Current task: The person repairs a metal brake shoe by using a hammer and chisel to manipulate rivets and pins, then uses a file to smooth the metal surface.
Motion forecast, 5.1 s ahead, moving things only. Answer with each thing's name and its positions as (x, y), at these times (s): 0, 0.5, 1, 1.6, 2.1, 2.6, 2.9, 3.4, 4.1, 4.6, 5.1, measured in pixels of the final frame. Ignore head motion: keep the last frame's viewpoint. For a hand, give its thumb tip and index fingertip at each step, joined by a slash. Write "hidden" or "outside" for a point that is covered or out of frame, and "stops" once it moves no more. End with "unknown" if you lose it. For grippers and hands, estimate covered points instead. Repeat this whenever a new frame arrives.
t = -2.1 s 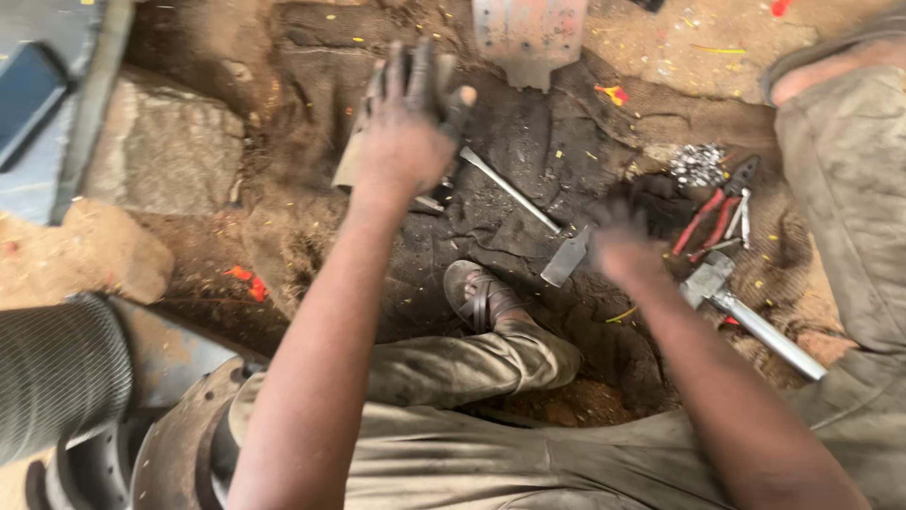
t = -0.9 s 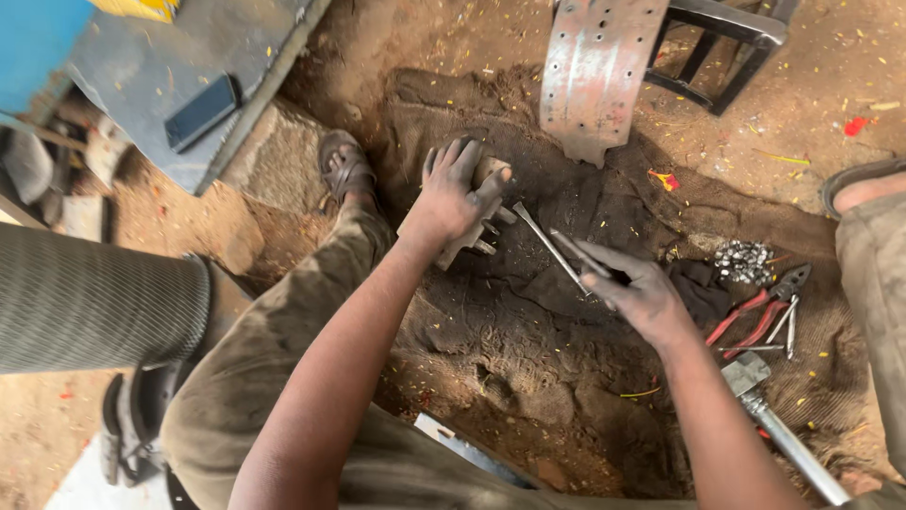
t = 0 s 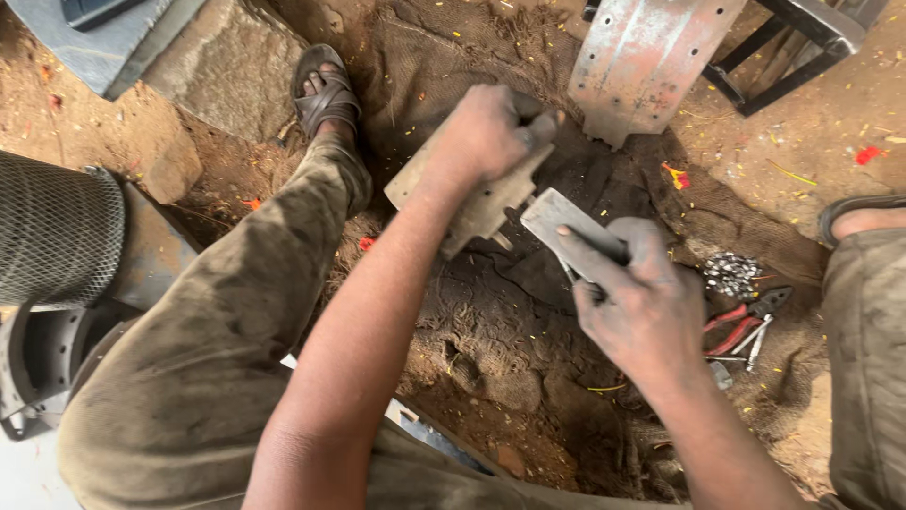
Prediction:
curved tan metal brake shoe: (470, 184) (475, 182) (474, 180) (471, 173) (467, 172) (465, 170) (464, 168) (468, 169) (468, 170) (474, 191) (456, 165)
flat steel file with narrow tang: (578, 239) (605, 254) (580, 241) (562, 239) (532, 255) (534, 268) (528, 273) (524, 288) (526, 280) (580, 343) (573, 318)
left hand: (554, 120)/(541, 127) (557, 126)/(544, 128) (557, 124)/(539, 139) (553, 120)/(528, 128) (545, 113)/(522, 126) (541, 108)/(522, 119) (538, 106)/(517, 122) (548, 115)/(527, 121) (544, 116)/(524, 121) (541, 125)/(510, 146) (512, 95)/(506, 107)
right hand: (584, 280)/(563, 239) (613, 298)/(600, 254) (591, 280)/(565, 241) (564, 288)/(551, 242) (544, 296)/(522, 253) (546, 305)/(523, 264) (539, 315)/(518, 270) (533, 329)/(520, 284) (541, 323)/(526, 278) (575, 344)/(582, 334) (574, 320)/(571, 306)

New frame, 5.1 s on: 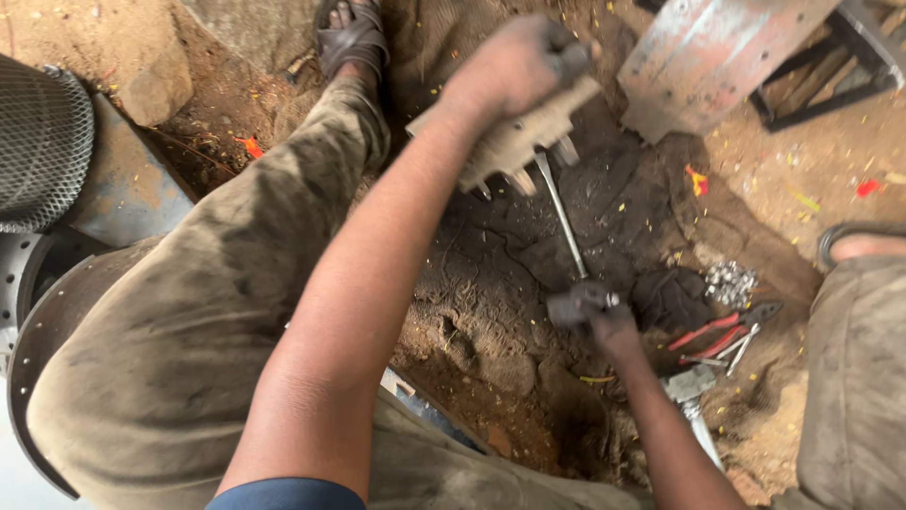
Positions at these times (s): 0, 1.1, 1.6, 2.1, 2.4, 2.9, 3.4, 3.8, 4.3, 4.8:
curved tan metal brake shoe: (504, 125) hidden (469, 98) (482, 96) (488, 95) (497, 93) (503, 87) (505, 99) (535, 121) (537, 130)
flat steel file with narrow tang: (580, 306) (517, 180) (524, 198) (520, 198) (514, 197) (557, 174) (533, 162) (527, 194) (515, 165) (587, 209)
right hand: (580, 308)/(579, 294) (531, 178)/(523, 184) (530, 191)/(522, 198) (523, 199)/(521, 202) (514, 197)/(509, 200) (568, 165)/(565, 175) (540, 169)/(526, 175) (528, 199)/(534, 196) (501, 172)/(507, 152) (600, 226)/(582, 225)

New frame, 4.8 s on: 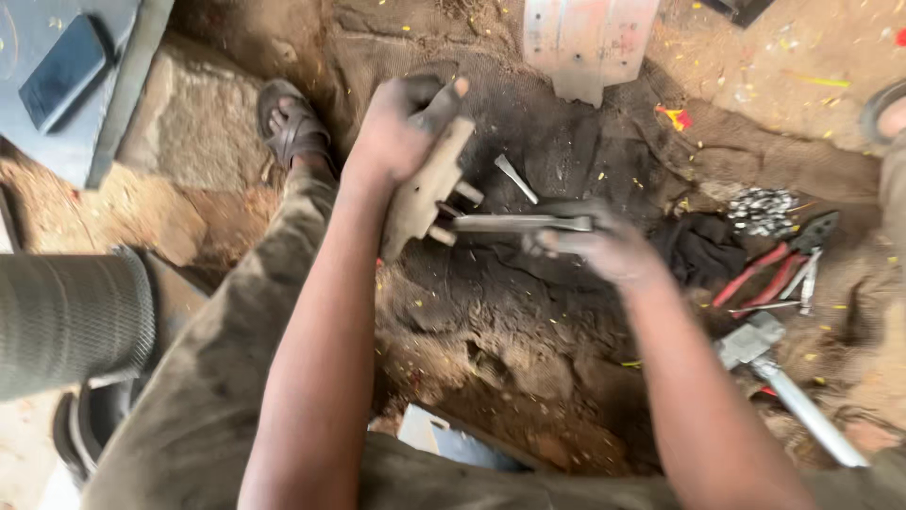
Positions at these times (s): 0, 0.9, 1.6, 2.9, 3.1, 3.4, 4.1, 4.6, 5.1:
curved tan metal brake shoe: (425, 184) (475, 188) (470, 206) (472, 199) (467, 191) (471, 192) (472, 185) (482, 196) (494, 198)
flat steel file with narrow tang: (521, 222) (632, 272) (581, 141) (580, 122) (534, 206) (518, 212) (523, 204) (571, 89) (519, 112)
left hand: (462, 77)/(435, 108) (536, 79)/(510, 113) (528, 98)/(517, 138) (529, 88)/(520, 128) (531, 85)/(519, 118) (536, 88)/(519, 116) (529, 80)/(514, 111) (514, 83)/(513, 120) (499, 104)/(484, 126)
right hand: (537, 237)/(525, 237) (648, 298)/(646, 265) (572, 139)/(590, 99) (550, 152)/(571, 113) (530, 201)/(539, 155) (516, 209)/(523, 164) (515, 200)/(528, 158) (544, 103)/(567, 51) (498, 142)/(504, 100)

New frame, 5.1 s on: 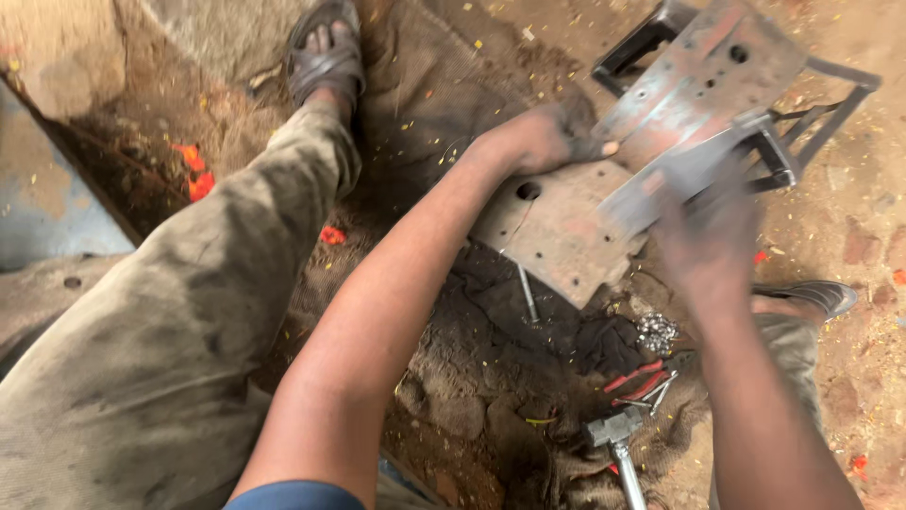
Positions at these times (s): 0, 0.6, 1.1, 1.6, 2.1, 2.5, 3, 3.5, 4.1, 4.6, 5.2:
curved tan metal brake shoe: (545, 220) (554, 202) (565, 230) (583, 254) (510, 307) (538, 364) (563, 335) (572, 339) (582, 336) (570, 334) (565, 329)
flat steel file with narrow tang: (679, 174) (611, 207) (692, 161) (706, 348) (706, 441) (798, 503) (818, 489) (683, 441) (653, 386) (661, 394) (667, 396)
left hand: (618, 151)/(569, 155) (631, 142)/(595, 157) (604, 111)/(594, 155) (658, 199)/(625, 193) (595, 291)/(580, 282) (569, 338)/(560, 290) (546, 343)/(568, 285) (594, 327)/(590, 272) (610, 331)/(608, 274) stops
right hand: (644, 186)/(667, 157) (628, 202)/(654, 161) (657, 180)/(680, 146) (705, 339)/(728, 325) (719, 440)/(719, 423) (814, 508)/(808, 482) (825, 491)/(834, 481) (685, 437)/(689, 424) (657, 383)/(666, 386) (666, 392)/(668, 391) (667, 392)/(678, 390)

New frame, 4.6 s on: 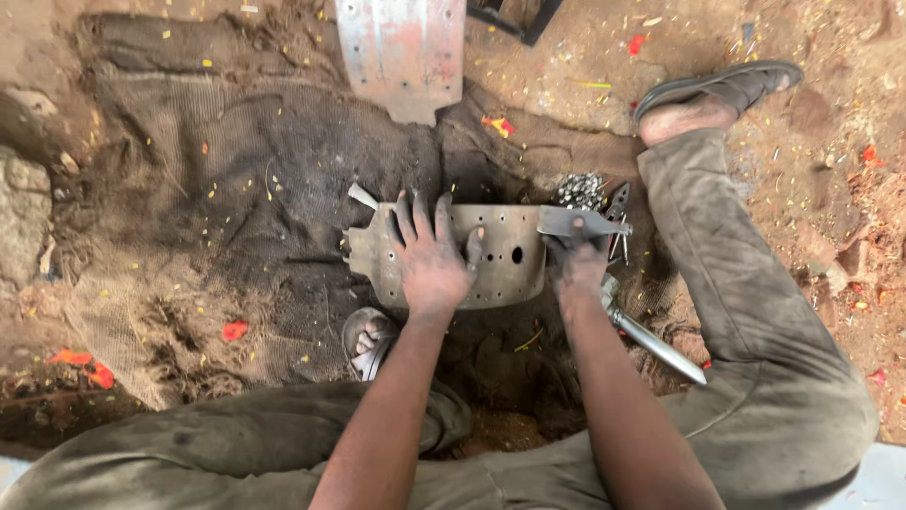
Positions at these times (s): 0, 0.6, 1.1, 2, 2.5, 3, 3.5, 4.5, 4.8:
flat steel file with narrow tang: (579, 224) (574, 226) (573, 217) (546, 199) (534, 202) (535, 210) (547, 205) (534, 214) (545, 205)
left hand: (475, 229)/(437, 189) (477, 228)/(439, 190) (478, 230)/(441, 193) (469, 231)/(443, 194) (466, 231)/(440, 194) (458, 229)/(441, 194) (457, 231)/(441, 194) (461, 230)/(442, 192) (458, 222)/(437, 183)
right hand: (578, 221)/(585, 215) (568, 226)/(581, 213) (553, 230)/(555, 223) (537, 208)/(540, 211) (521, 203)/(529, 202) (523, 216)/(525, 215) (533, 218)/(536, 219) (520, 237)/(513, 233) (530, 230)/(543, 234)

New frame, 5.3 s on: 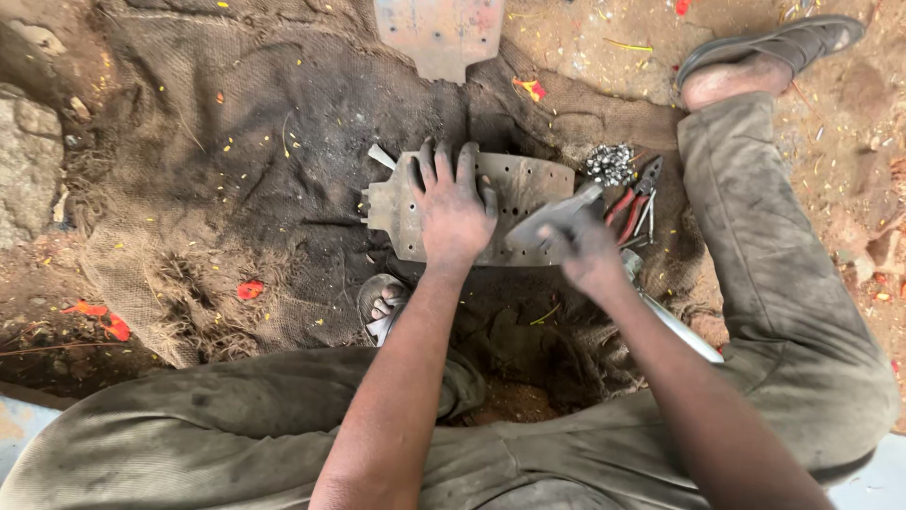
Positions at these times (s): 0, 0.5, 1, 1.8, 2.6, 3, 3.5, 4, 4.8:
curved tan metal brake shoe: (470, 208) (472, 209) (472, 211) (471, 205) (491, 205) stops
flat steel file with narrow tang: (552, 220) (555, 240) (582, 258) (582, 264) (591, 227) (583, 225) (590, 213) (554, 207) (572, 201)
right hand: (544, 233)/(549, 220) (557, 242)/(562, 232) (575, 258)/(593, 244) (583, 263)/(587, 252) (581, 234)/(584, 225) (591, 226)/(597, 213) (570, 225)/(581, 204) (559, 213)/(566, 210) (566, 208)/(566, 194)

